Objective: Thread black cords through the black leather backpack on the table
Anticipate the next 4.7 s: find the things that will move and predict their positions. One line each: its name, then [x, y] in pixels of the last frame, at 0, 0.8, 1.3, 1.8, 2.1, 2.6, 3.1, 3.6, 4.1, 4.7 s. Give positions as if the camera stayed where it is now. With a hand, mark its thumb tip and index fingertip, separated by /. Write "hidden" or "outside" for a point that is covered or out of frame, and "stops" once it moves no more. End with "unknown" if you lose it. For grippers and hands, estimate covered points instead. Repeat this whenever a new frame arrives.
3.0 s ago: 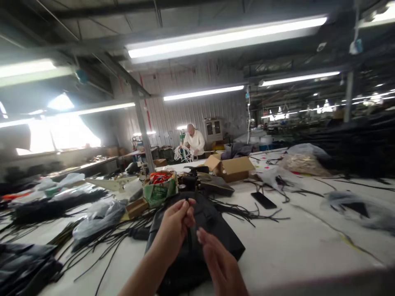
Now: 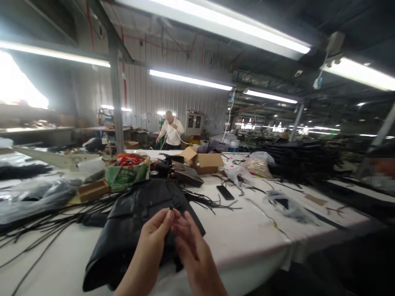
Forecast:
black leather backpack: [139, 226] [139, 226] [144, 224] [143, 222] [142, 226] [144, 221] [144, 223] [136, 220] [141, 222] [148, 222]
black cord: [172, 212] [175, 242] [182, 268] [183, 291] outside outside [169, 290] [166, 285] outside outside
left hand: [173, 213]/[176, 220] [174, 233]/[179, 231] [133, 279]/[142, 266] [128, 270]/[144, 256] [128, 261]/[142, 261] [98, 287]/[125, 272] outside/[106, 286] [111, 281]/[125, 264] [113, 284]/[129, 273] [123, 260]/[128, 264]
right hand: [175, 242]/[179, 215] [172, 243]/[167, 249] [182, 265]/[181, 280] [173, 242]/[170, 252] [168, 253]/[166, 263] [181, 244]/[178, 241] [177, 212]/[176, 212] [178, 210]/[178, 211] [186, 234]/[187, 235] [145, 278]/[145, 289]

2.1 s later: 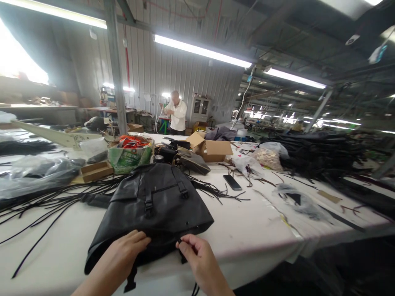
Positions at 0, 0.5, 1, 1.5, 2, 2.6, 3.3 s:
black leather backpack: [152, 214] [154, 210] [155, 214] [147, 210] [152, 212] [160, 211] [161, 210]
black cord: [195, 286] [186, 284] [181, 277] [178, 273] [181, 286] outside outside
left hand: [138, 243]/[153, 244] [111, 265]/[136, 253] [96, 282]/[118, 266] [123, 262]/[136, 247] [125, 262]/[140, 253] [134, 243]/[139, 247] [136, 246]/[142, 252]
right hand: [179, 241]/[177, 249] [192, 231]/[189, 229] [189, 200]/[188, 199] [190, 199]/[189, 199] [200, 224]/[199, 224] [156, 262]/[156, 269] [149, 258]/[149, 265]

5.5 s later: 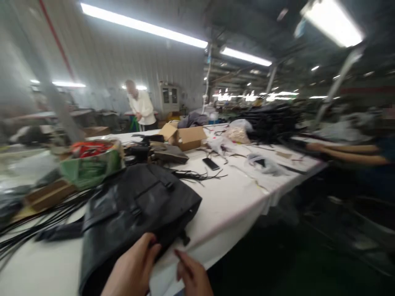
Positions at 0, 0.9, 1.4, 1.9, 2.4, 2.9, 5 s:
black cord: hidden [179, 251] [173, 247] [171, 246] [170, 244] [167, 244] [168, 151]
left hand: [158, 255]/[155, 242] [156, 239]/[163, 245] [154, 238]/[162, 246] [157, 239]/[164, 247] [167, 230]/[168, 238] [141, 199]/[145, 204] unknown
right hand: [181, 262]/[174, 260] [171, 238]/[167, 243] [171, 237]/[168, 241] [169, 237]/[168, 248] [169, 236]/[168, 247] [161, 275]/[163, 266] [178, 40]/[146, 86]

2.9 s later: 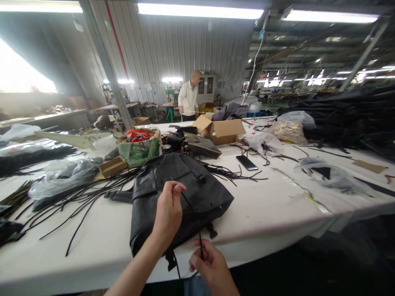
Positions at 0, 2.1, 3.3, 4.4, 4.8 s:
black cord: [199, 232] [239, 152] [178, 184] [161, 182] [157, 182]

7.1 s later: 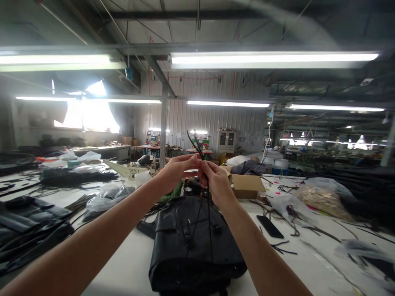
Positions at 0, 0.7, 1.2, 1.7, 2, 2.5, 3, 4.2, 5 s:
black cord: [206, 187] [202, 197] [180, 223] [201, 227] [198, 218] [242, 262] [242, 261] [163, 275] [153, 277]
left hand: [201, 157]/[204, 163] [199, 160]/[199, 162] [180, 201]/[181, 204] [209, 211]/[207, 207] [154, 243]/[145, 237] [153, 286]/[150, 294] [152, 278]/[154, 290] [155, 277]/[160, 288] [149, 272]/[151, 271]
right hand: [200, 161]/[200, 169] [211, 168]/[208, 171] [273, 234]/[280, 230] [193, 205]/[190, 202] [206, 215]/[201, 210] [174, 266]/[166, 268] [170, 271]/[165, 273] [167, 264]/[162, 272] [162, 268]/[159, 271]

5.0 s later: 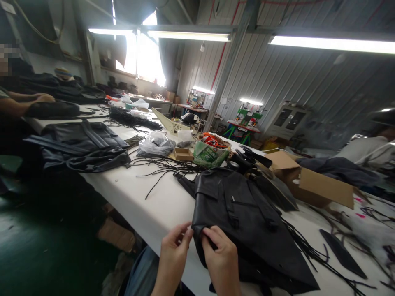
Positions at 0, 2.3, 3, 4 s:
black leather backpack: [247, 230] [251, 234] [257, 230] [259, 232]
black cord: [193, 232] [250, 284] outside outside
left hand: [192, 229]/[190, 225] [207, 194]/[190, 187] [219, 232]/[215, 243] [213, 236]/[214, 245]
right hand: [204, 233]/[199, 231] [226, 246]/[219, 257] [229, 247]/[221, 238] [231, 247]/[219, 240]

